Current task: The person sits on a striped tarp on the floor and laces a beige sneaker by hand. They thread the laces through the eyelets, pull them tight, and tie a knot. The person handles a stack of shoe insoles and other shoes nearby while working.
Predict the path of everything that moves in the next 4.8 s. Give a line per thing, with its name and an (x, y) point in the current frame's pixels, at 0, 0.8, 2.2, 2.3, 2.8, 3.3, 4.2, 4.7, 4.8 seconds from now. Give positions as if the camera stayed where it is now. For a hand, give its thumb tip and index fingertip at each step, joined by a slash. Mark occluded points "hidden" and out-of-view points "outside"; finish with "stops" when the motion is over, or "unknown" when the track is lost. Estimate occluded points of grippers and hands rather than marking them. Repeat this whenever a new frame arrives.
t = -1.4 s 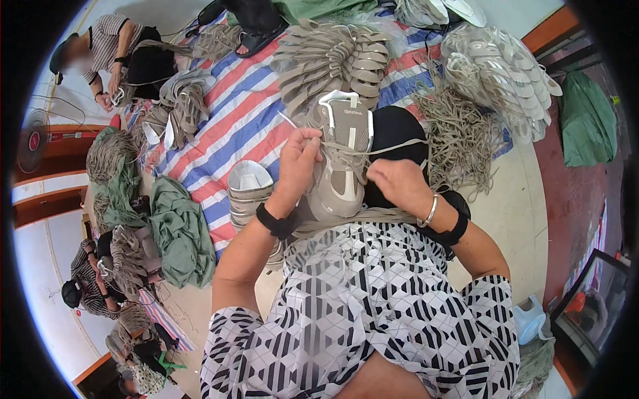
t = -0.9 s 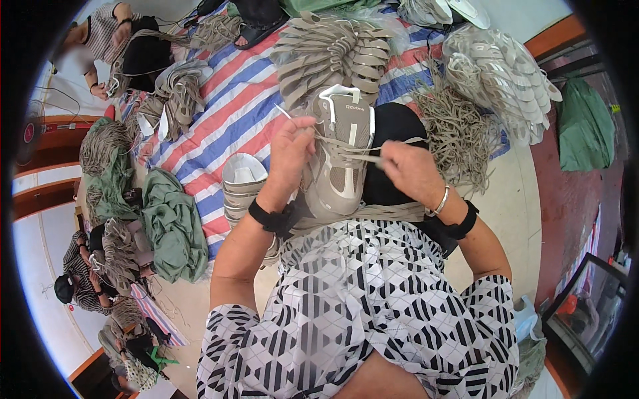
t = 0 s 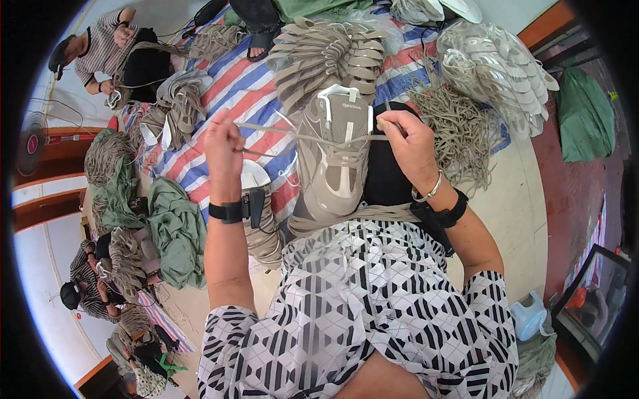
beige shoelace: (341, 145) (344, 150) (346, 155) (346, 154) (346, 153) (352, 152) (347, 150) (371, 135) (371, 129)
left hand: (225, 115)/(227, 110) (298, 136)/(302, 124) (332, 140)/(325, 134) (329, 143)/(326, 132) (319, 147)/(323, 135) (348, 121)/(346, 125) (340, 101)/(344, 111) (375, 139)/(372, 138) (330, 100)/(337, 104)
right hand: (381, 124)/(383, 121) (401, 138)/(395, 123) (378, 152)/(375, 149) (375, 150)/(375, 148) (373, 143)/(374, 145) (368, 115)/(371, 121) (332, 123)/(336, 135) (398, 73)/(388, 87) (450, 59)/(438, 65)

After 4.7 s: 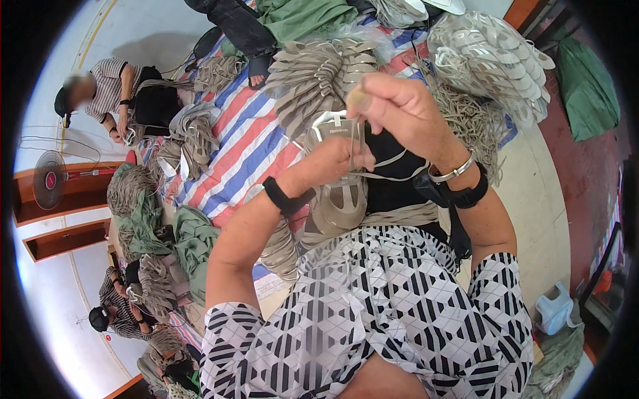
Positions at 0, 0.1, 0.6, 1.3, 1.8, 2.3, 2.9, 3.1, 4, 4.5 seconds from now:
beige sneaker upper: (338, 186) (336, 175) (336, 173) (337, 175) (338, 173) (339, 173) (337, 173) (336, 174) stops
beige shoelace: (355, 160) (350, 156) (346, 160) (343, 158) (345, 156) (345, 156) (342, 163) (343, 162) (337, 163) (337, 163)
left hand: (365, 159)/(364, 158) (321, 127)/(328, 129) (271, 149)/(279, 148) (314, 174)/(318, 164) (315, 170)/(317, 164) (308, 172)/(303, 165) (319, 164)/(313, 166) (311, 154)/(308, 156) (225, 152)/(220, 151) (246, 170)/(242, 172)
right hand: (360, 102)/(356, 117) (416, 71)/(406, 80) (436, 119)/(428, 124) (397, 127)/(390, 137) (426, 115)/(417, 116) (447, 128)/(442, 129) (356, 165)/(356, 167) (362, 167)/(365, 171) (366, 149)/(360, 156) (404, 138)/(402, 135)

